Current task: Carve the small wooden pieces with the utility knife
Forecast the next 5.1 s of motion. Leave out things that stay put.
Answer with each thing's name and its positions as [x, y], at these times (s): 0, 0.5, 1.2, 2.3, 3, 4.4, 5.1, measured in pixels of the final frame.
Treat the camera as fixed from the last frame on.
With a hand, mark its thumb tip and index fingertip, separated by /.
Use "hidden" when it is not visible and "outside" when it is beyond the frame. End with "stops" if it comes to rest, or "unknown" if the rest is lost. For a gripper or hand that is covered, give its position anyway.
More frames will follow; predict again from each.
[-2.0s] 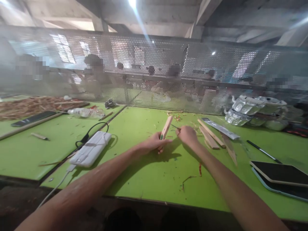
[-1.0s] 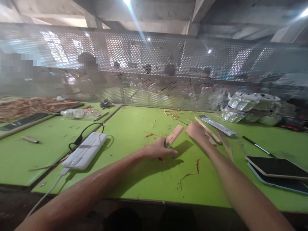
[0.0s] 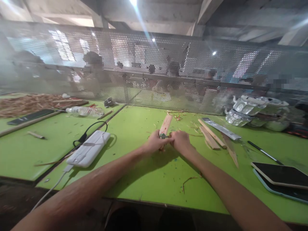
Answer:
flat wooden piece with green sticker: [166, 126] [164, 126] [169, 134] [165, 125] [169, 130] [169, 132] [177, 136]
slim red utility knife: [169, 137] [169, 135] [179, 129] [169, 134] [187, 123] [177, 128] [190, 126]
left hand: [173, 140]/[167, 136] [175, 140]/[168, 137] [177, 147]/[169, 146] [173, 134]/[167, 139] [176, 146]/[171, 139] [176, 146]/[170, 143] [180, 153]/[172, 146]
right hand: [170, 137]/[172, 140] [172, 135]/[172, 139] [182, 132]/[183, 133] [172, 133]/[173, 138] [187, 128]/[188, 131] [180, 132]/[180, 134] [190, 130]/[192, 130]

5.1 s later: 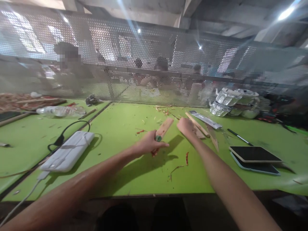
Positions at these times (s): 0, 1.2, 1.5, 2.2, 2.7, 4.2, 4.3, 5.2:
flat wooden piece with green sticker: [164, 129] [150, 119] [151, 118] [151, 119] [149, 118] [154, 120] [152, 119] [147, 115]
slim red utility knife: [178, 119] [167, 124] [168, 121] [170, 115] [157, 125] [164, 119] [159, 122] [154, 124]
left hand: [167, 145]/[160, 139] [155, 130]/[152, 126] [156, 131]/[153, 125] [156, 131]/[152, 128] [155, 130]/[152, 125] [160, 133]/[156, 129] [159, 131]/[155, 128] [155, 125]/[153, 126]
right hand: [178, 122]/[180, 123] [168, 125]/[164, 123] unknown

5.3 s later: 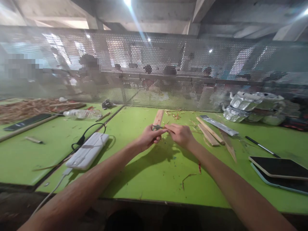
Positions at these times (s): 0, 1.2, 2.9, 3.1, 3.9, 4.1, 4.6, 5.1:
flat wooden piece with green sticker: [157, 120] [160, 120] [164, 126] [171, 127] [160, 121] [161, 122] [163, 127] [165, 126]
slim red utility knife: [165, 128] [166, 129] [174, 124] [187, 121] [167, 130] [167, 130] [172, 126] [183, 122]
left hand: [166, 130]/[164, 130] [170, 131]/[164, 126] [171, 140]/[166, 134] [176, 145]/[172, 136] [168, 132]/[163, 129] [168, 134]/[164, 130] [171, 137]/[164, 135] [170, 139]/[165, 135]
right hand: [166, 128]/[163, 127] [166, 130]/[163, 128] [173, 125]/[170, 124] [185, 120]/[182, 119] [167, 131]/[162, 129] [169, 130]/[163, 129] [172, 126]/[169, 126] [182, 122]/[179, 124]

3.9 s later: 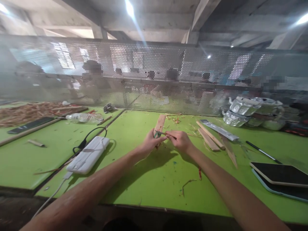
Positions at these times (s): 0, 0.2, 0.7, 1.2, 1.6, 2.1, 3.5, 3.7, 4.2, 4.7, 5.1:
flat wooden piece with green sticker: [159, 126] [160, 126] [163, 132] [165, 130] [163, 128] stops
slim red utility knife: [167, 135] [166, 134] [172, 130] [183, 127] [179, 127] [180, 127] [169, 131] [169, 131] [170, 131] [175, 129] [174, 129]
left hand: [168, 137]/[163, 134] [168, 139]/[164, 135] [171, 142]/[164, 139] [169, 144]/[165, 140] [165, 138]/[163, 136] [164, 136]/[162, 137] [163, 135]/[159, 136] [163, 136]/[158, 137] [164, 137]/[159, 137] [165, 137]/[160, 137] [161, 135]/[159, 136]
right hand: [167, 135]/[162, 134] [168, 134]/[163, 133] [172, 131]/[168, 130] [182, 127]/[179, 129] [179, 128]/[176, 128] [180, 129]/[176, 128] [170, 133]/[165, 131] [170, 132]/[166, 131] [171, 131]/[168, 130] [174, 130]/[170, 129] [171, 130]/[168, 130]

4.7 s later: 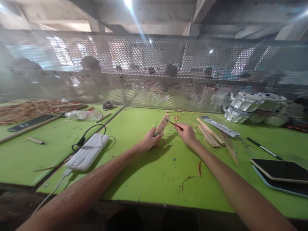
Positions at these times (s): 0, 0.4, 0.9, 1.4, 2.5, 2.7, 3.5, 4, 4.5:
flat wooden piece with green sticker: [161, 125] [161, 124] [159, 118] [153, 118] [149, 115] [149, 112] [156, 120] [157, 122] [160, 124]
slim red utility knife: [175, 125] [174, 126] [171, 124] [170, 126] [169, 125] [170, 126] [173, 124] [166, 127] [167, 126]
left hand: [165, 133]/[160, 134] [161, 132]/[159, 132] [156, 120]/[157, 128] [152, 122]/[152, 126] [147, 120]/[149, 124] [147, 120]/[147, 123] [155, 125]/[154, 129] [159, 130]/[159, 131] [162, 138]/[162, 132]
right hand: [175, 126]/[170, 125] [171, 126]/[168, 127] [170, 126]/[168, 129] [169, 128]/[167, 129] [167, 125]/[166, 127] [169, 129]/[166, 129] [169, 124]/[169, 129] [166, 129]/[162, 130] [167, 129]/[162, 128]

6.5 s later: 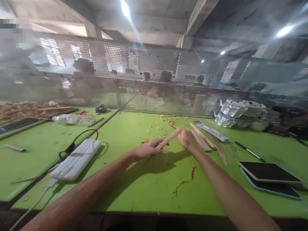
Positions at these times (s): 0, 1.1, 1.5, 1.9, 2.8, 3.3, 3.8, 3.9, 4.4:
flat wooden piece with green sticker: [168, 139] [155, 128] [156, 130] [162, 130] [156, 131] [167, 138] [154, 131] [156, 129] [166, 139]
slim red utility knife: [178, 130] [159, 134] [165, 130] [180, 126] [163, 133] [182, 127] [165, 128] [162, 130] [175, 126]
left hand: [166, 152]/[167, 146] [158, 138]/[157, 137] [158, 141]/[158, 139] [163, 145]/[165, 139] [163, 143]/[161, 141] [165, 157]/[168, 149] [162, 141]/[155, 142] [162, 140]/[155, 143] [170, 152]/[161, 151]
right hand: [178, 128]/[176, 129] [160, 135]/[155, 133] [166, 131]/[162, 130] [179, 124]/[177, 129] [164, 134]/[159, 132] [180, 127]/[177, 128] [165, 129]/[160, 129] [161, 131]/[158, 132] [174, 125]/[171, 126]

